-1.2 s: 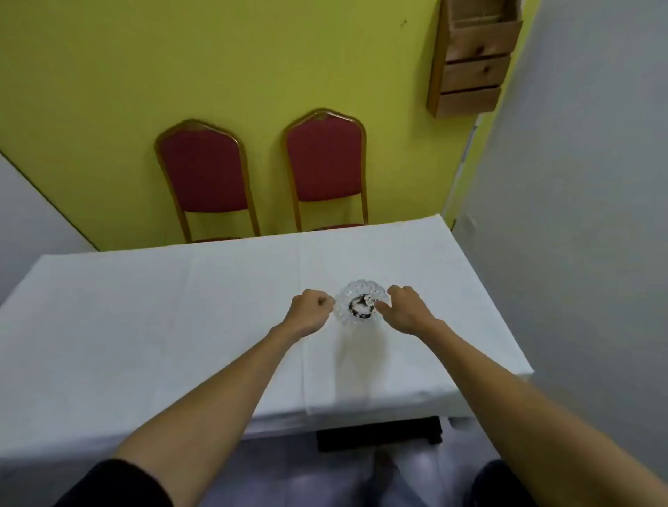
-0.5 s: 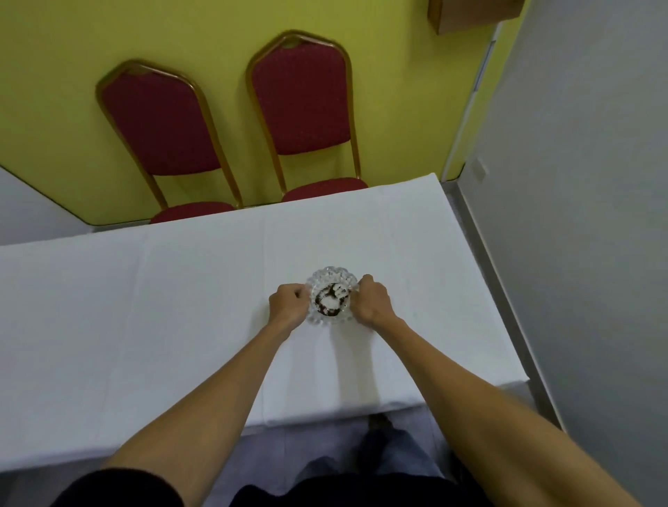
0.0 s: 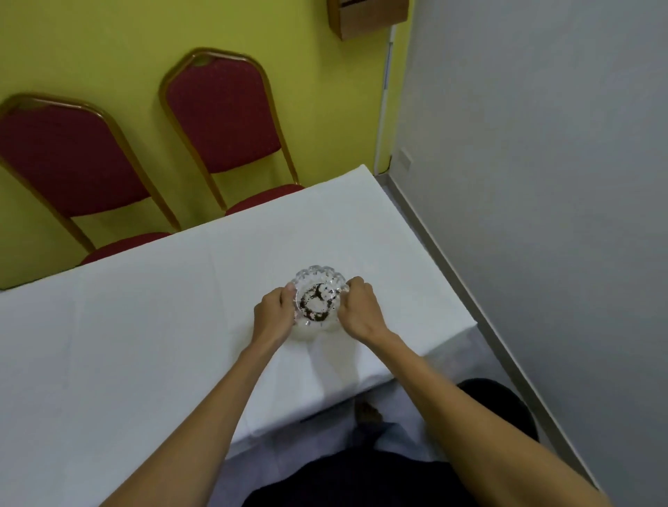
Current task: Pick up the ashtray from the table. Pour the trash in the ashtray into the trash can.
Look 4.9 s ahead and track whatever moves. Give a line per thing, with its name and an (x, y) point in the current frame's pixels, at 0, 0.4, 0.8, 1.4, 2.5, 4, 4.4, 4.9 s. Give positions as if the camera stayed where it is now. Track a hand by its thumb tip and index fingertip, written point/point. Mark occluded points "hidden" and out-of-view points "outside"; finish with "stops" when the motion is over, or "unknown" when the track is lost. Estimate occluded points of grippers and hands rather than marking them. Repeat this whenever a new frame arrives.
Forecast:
clear glass ashtray: (317, 297) (386, 347) (487, 426) (534, 483) (475, 424) (463, 419) stops
left hand: (288, 284)/(293, 308) (357, 324)/(358, 349) (470, 386)/(463, 402) (529, 447)/(518, 453) (466, 402)/(465, 406) (457, 408)/(457, 390) stops
right hand: (348, 298)/(347, 294) (419, 361)/(415, 356) (521, 458)/(516, 443) (582, 505)/(568, 490) (462, 440)/(476, 436) (477, 424)/(472, 427) (477, 424)/(471, 426) (479, 423)/(471, 421)

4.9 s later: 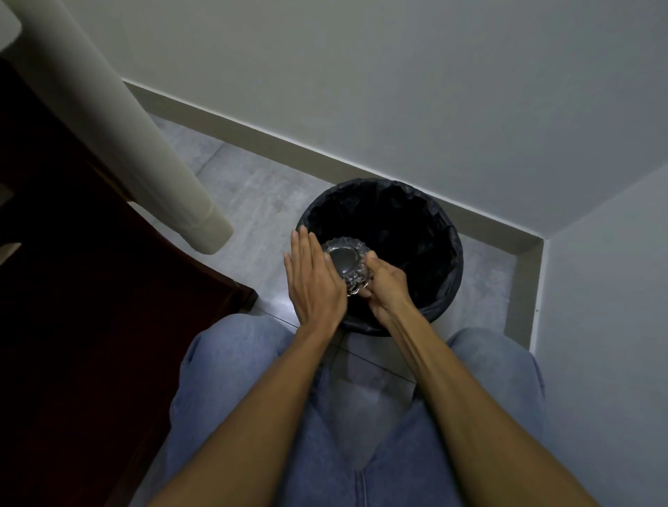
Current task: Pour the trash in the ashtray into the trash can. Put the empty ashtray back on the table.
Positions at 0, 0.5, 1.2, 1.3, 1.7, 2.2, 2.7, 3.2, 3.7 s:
clear glass ashtray: (347, 266) (354, 253) outside hidden hidden hidden hidden hidden hidden
left hand: (322, 257)/(307, 233) (334, 220)/(348, 245) outside unknown

